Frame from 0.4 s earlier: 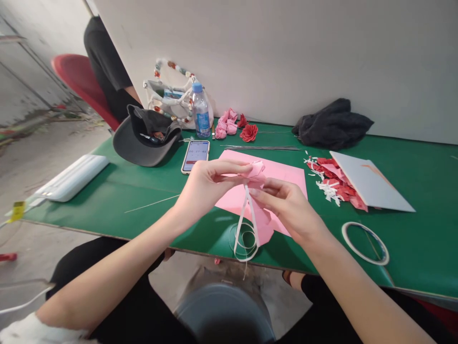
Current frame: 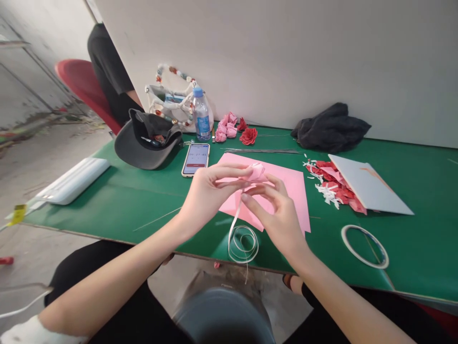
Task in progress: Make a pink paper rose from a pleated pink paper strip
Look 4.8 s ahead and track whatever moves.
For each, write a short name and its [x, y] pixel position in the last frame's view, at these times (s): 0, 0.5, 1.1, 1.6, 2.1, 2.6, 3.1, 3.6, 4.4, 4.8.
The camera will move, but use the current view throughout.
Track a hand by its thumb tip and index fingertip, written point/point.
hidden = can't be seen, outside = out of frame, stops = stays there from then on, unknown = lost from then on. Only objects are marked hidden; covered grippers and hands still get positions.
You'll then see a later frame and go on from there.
pink paper rose on wire stem: [256, 175] [260, 174] [249, 158] [260, 177] [260, 181] [258, 184] [250, 171] [241, 159] [254, 175] [253, 176]
left hand: [250, 183]/[255, 172] [255, 184]/[258, 172] [245, 168]/[243, 151] [255, 182]/[257, 170] [257, 186]/[269, 186] [257, 187]/[261, 176] [252, 177]/[257, 163] [240, 162]/[242, 150] [254, 177]/[261, 169] [257, 177]/[262, 172]
right hand: [243, 194]/[246, 198] [244, 195]/[246, 199] [260, 190]/[261, 186] [253, 191]/[246, 189] [258, 185]/[247, 191] [252, 189]/[246, 193] [262, 180]/[261, 187] [252, 199]/[257, 204] [251, 189]/[248, 189] [250, 190]/[246, 190]

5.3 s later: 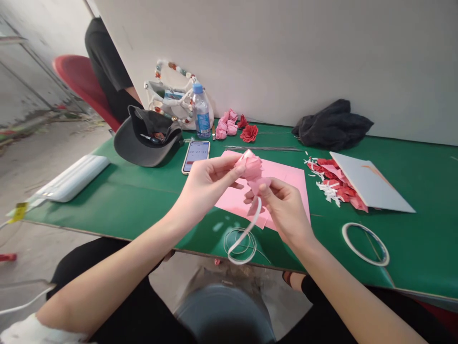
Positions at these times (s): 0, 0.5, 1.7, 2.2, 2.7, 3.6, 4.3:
pink paper rose on wire stem: [250, 166] [252, 170] [254, 170] [259, 180] stops
left hand: [254, 169]/[257, 162] [254, 171]/[257, 163] [256, 173]/[260, 161] [260, 183]/[260, 170] [258, 183]/[259, 173] [260, 187]/[260, 178] [256, 187]/[261, 173]
right hand: [256, 183]/[251, 189] [252, 186]/[249, 188] [252, 187]/[250, 189] [253, 187]/[251, 186] [253, 187]/[251, 185] [253, 186]/[247, 186] [266, 175]/[245, 183]

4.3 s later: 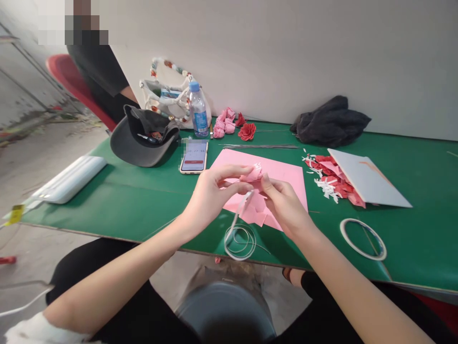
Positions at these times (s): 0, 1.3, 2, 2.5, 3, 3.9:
pink paper rose on wire stem: [253, 177] [246, 169] [243, 162] [245, 163] [235, 155] [245, 164]
left hand: [252, 185]/[256, 170] [249, 171]/[260, 166] [249, 168]/[251, 154] [248, 168]/[246, 150] [242, 161]/[242, 150] [247, 165]/[254, 161]
right hand: [262, 172]/[241, 181] [251, 182]/[251, 190] [244, 194]/[253, 197] [244, 196]/[246, 203] [247, 194]/[252, 191] [251, 185]/[249, 186]

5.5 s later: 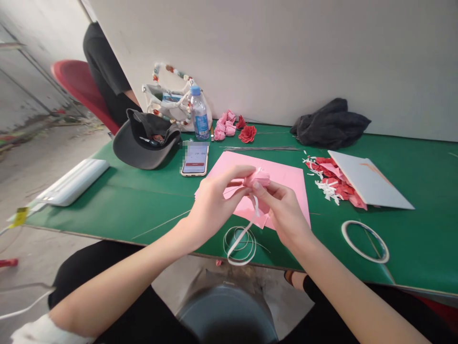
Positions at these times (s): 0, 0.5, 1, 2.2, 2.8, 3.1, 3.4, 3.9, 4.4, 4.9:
pink paper rose on wire stem: [259, 182] [257, 181] [250, 165] [254, 170] [258, 174] [258, 172] [264, 179] [260, 179] [252, 168] [249, 167]
white tape backing strip: [240, 243] [240, 241] [240, 239] [243, 241] [246, 242] [245, 244] [246, 243] [244, 245] [245, 244] [249, 245]
left hand: [253, 188]/[260, 172] [258, 181]/[265, 169] [251, 171]/[251, 154] [258, 175]/[260, 163] [260, 184]/[257, 171] [253, 183]/[257, 171] [256, 189]/[264, 177] [260, 184]/[265, 171] [253, 171]/[255, 160] [249, 165]/[256, 165]
right hand: [252, 183]/[247, 180] [250, 186]/[247, 180] [266, 175]/[266, 182] [253, 184]/[247, 184] [254, 187]/[250, 185] [257, 187]/[248, 182] [255, 183]/[249, 182] [254, 189]/[250, 187] [247, 188]/[246, 193] [257, 179]/[254, 191]

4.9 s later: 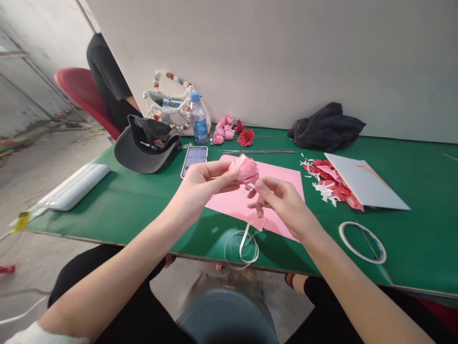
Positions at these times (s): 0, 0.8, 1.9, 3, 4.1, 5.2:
pink paper rose on wire stem: [245, 171] [248, 177] [241, 160] [285, 144] [289, 161] [282, 202]
white tape backing strip: [245, 245] [238, 245] [246, 247] [356, 161] [281, 182] [329, 167]
left hand: [244, 169]/[251, 169] [249, 174]/[256, 175] [244, 164]/[243, 157] [271, 153]/[270, 125] [283, 171]/[275, 151] [286, 206]/[291, 199]
right hand: [252, 182]/[250, 194] [247, 189]/[249, 197] [261, 184]/[264, 192] unknown

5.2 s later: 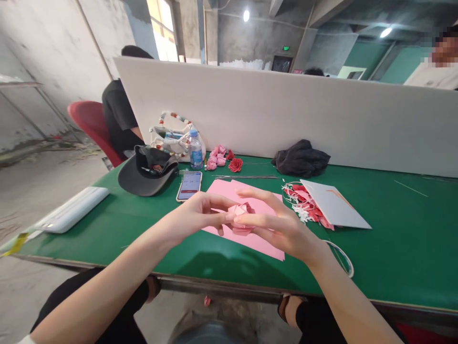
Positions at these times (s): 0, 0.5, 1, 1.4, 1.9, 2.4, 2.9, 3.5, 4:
pink paper rose on wire stem: [240, 218] [236, 219] [235, 216] [235, 215] [230, 216] [235, 221] [238, 223] [241, 214] [239, 214]
left hand: [241, 219]/[247, 216] [236, 221]/[241, 226] [235, 219]/[240, 223] [238, 217]/[242, 217] [235, 219]/[228, 216] [230, 220]/[233, 219] [235, 221]/[235, 221] [237, 218]/[235, 209] [235, 218]/[234, 211]
right hand: [246, 226]/[234, 226] [239, 235]/[231, 235] [236, 227]/[231, 228] [232, 223]/[229, 207] [232, 224]/[223, 217] [232, 225]/[226, 218] [235, 228]/[228, 222] [235, 221]/[234, 206] [230, 227]/[233, 208]

